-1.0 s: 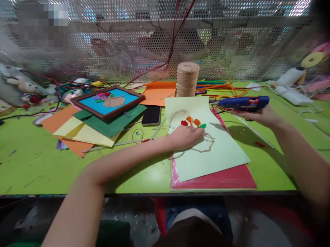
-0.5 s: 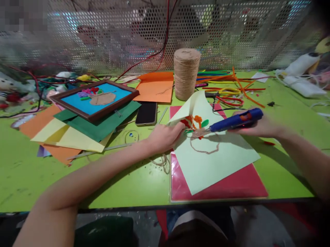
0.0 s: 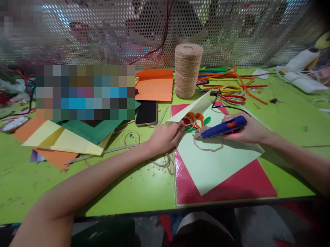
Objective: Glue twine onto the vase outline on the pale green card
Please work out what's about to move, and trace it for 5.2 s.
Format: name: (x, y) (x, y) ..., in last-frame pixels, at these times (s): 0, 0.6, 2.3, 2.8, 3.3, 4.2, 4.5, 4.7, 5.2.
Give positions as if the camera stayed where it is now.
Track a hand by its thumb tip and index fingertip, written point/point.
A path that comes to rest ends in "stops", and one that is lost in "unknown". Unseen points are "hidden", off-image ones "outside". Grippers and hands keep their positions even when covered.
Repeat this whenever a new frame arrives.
blue hot glue gun: (224, 128) (226, 126) (239, 119) (243, 117) (254, 106) (250, 114) stops
loose length of jute twine: (166, 155) (165, 156) (167, 155) (166, 155) (164, 154) (174, 150) (177, 152) (177, 151) (179, 151)
left hand: (182, 129)/(182, 127) (182, 130)/(182, 127) (181, 130)/(181, 127) (181, 130)/(182, 127) (182, 132)/(182, 128) (190, 129)/(191, 128) (201, 136)/(195, 137) (203, 140)/(197, 145) (211, 156)/(204, 160)
right hand: (219, 137)/(227, 131) (221, 135)/(228, 130) (235, 126)/(238, 120) (239, 124)/(242, 122) (249, 112)/(251, 109) (227, 120)/(219, 114) (198, 143)/(192, 140) (216, 125)/(205, 129) (215, 148)/(208, 150)

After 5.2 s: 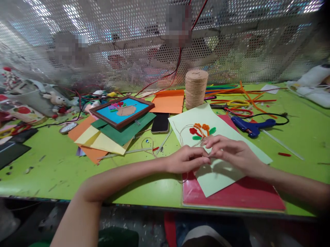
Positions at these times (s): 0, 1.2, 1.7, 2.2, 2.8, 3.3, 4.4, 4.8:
loose length of jute twine: (186, 155) (189, 164) stops
left hand: (212, 160)/(208, 166) (196, 153)/(192, 153) (198, 152)/(194, 150) (198, 154)/(199, 151) (202, 154)/(199, 149) (203, 156)/(202, 149) (211, 154)/(208, 145) (212, 154)/(209, 144)
right hand: (214, 152)/(210, 155) (211, 136)/(211, 139) (208, 140)/(208, 142) (209, 142)/(208, 143) (210, 141)/(211, 141) (211, 138)/(214, 139) stops

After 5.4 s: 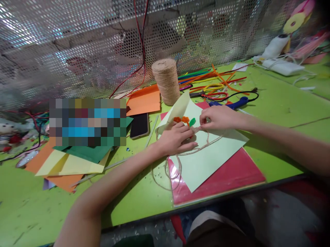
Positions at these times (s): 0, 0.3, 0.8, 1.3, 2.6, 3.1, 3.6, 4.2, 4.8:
loose length of jute twine: (176, 157) (177, 157) (177, 155) (178, 154) stops
scissors with red and yellow handles: (210, 93) (210, 93) (210, 93) (210, 93) hidden (219, 76) (245, 124) (240, 142) (237, 144)
left hand: (198, 145)/(194, 135) (198, 143)/(195, 134) (200, 141)/(199, 132) (201, 140)/(200, 131) (203, 133)/(201, 130) (201, 131)/(203, 129) (191, 122)/(193, 122) (186, 126)/(192, 125) (187, 127)/(192, 126)
right hand: (200, 126)/(203, 127) (199, 127)/(203, 128) (202, 119)/(205, 120) (204, 114)/(206, 114) unknown

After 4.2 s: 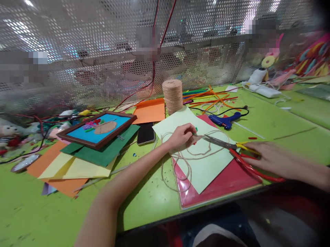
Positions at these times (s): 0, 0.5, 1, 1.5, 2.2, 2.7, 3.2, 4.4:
loose length of jute twine: (184, 158) (184, 158) (183, 158) (184, 160) (182, 161) (181, 160) (173, 163) (175, 166)
scissors with red and yellow handles: (237, 150) (235, 151) (245, 130) (216, 102) (214, 106) stops
left hand: (190, 134)/(195, 134) (190, 136)/(195, 134) (197, 138)/(203, 137) (203, 142)/(205, 139) (206, 136)/(203, 137) (216, 131)/(212, 134) (168, 140)/(172, 139) (177, 144)/(175, 140)
right hand: (240, 156)/(239, 148) (237, 156)/(243, 159) (241, 135)/(245, 138) (217, 102)/(216, 98) (233, 118)/(225, 114) (231, 122)/(222, 118) (219, 131)/(217, 128) unknown

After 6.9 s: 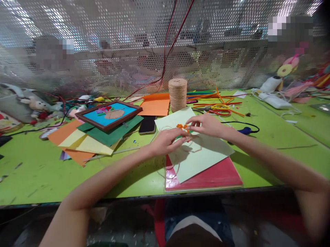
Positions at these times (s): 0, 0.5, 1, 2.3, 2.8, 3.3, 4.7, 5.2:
loose length of jute twine: (175, 155) (185, 150) (180, 157) stops
left hand: (185, 140)/(189, 137) (197, 188)/(199, 170) (173, 142)/(178, 141) (183, 149)/(183, 146) (185, 149)/(187, 144) (188, 148)/(190, 142) (195, 144)/(197, 140) (195, 141)/(198, 139)
right hand: (188, 129)/(184, 127) (192, 135)/(191, 134) (190, 134)/(193, 136) (191, 137)/(196, 137) (192, 137)/(196, 138) (193, 136)/(197, 137) (201, 136)/(202, 134) (227, 104)/(223, 103)

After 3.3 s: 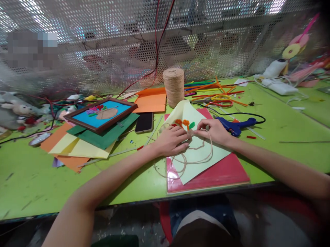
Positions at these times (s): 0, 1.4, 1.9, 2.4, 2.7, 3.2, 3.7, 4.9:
scissors with red and yellow handles: (217, 100) (217, 100) (217, 100) (217, 100) (216, 101) (217, 101) (229, 95) (246, 141)
left hand: (189, 144)/(191, 137) (196, 139)/(198, 134) (196, 136)/(200, 134) (195, 134)/(199, 133) (192, 132)/(193, 133) (192, 134)/(192, 134) (211, 160)/(201, 158) (193, 123)/(186, 129)
right hand: (194, 132)/(199, 132) (202, 130)/(203, 128) (229, 93)/(225, 92) unknown

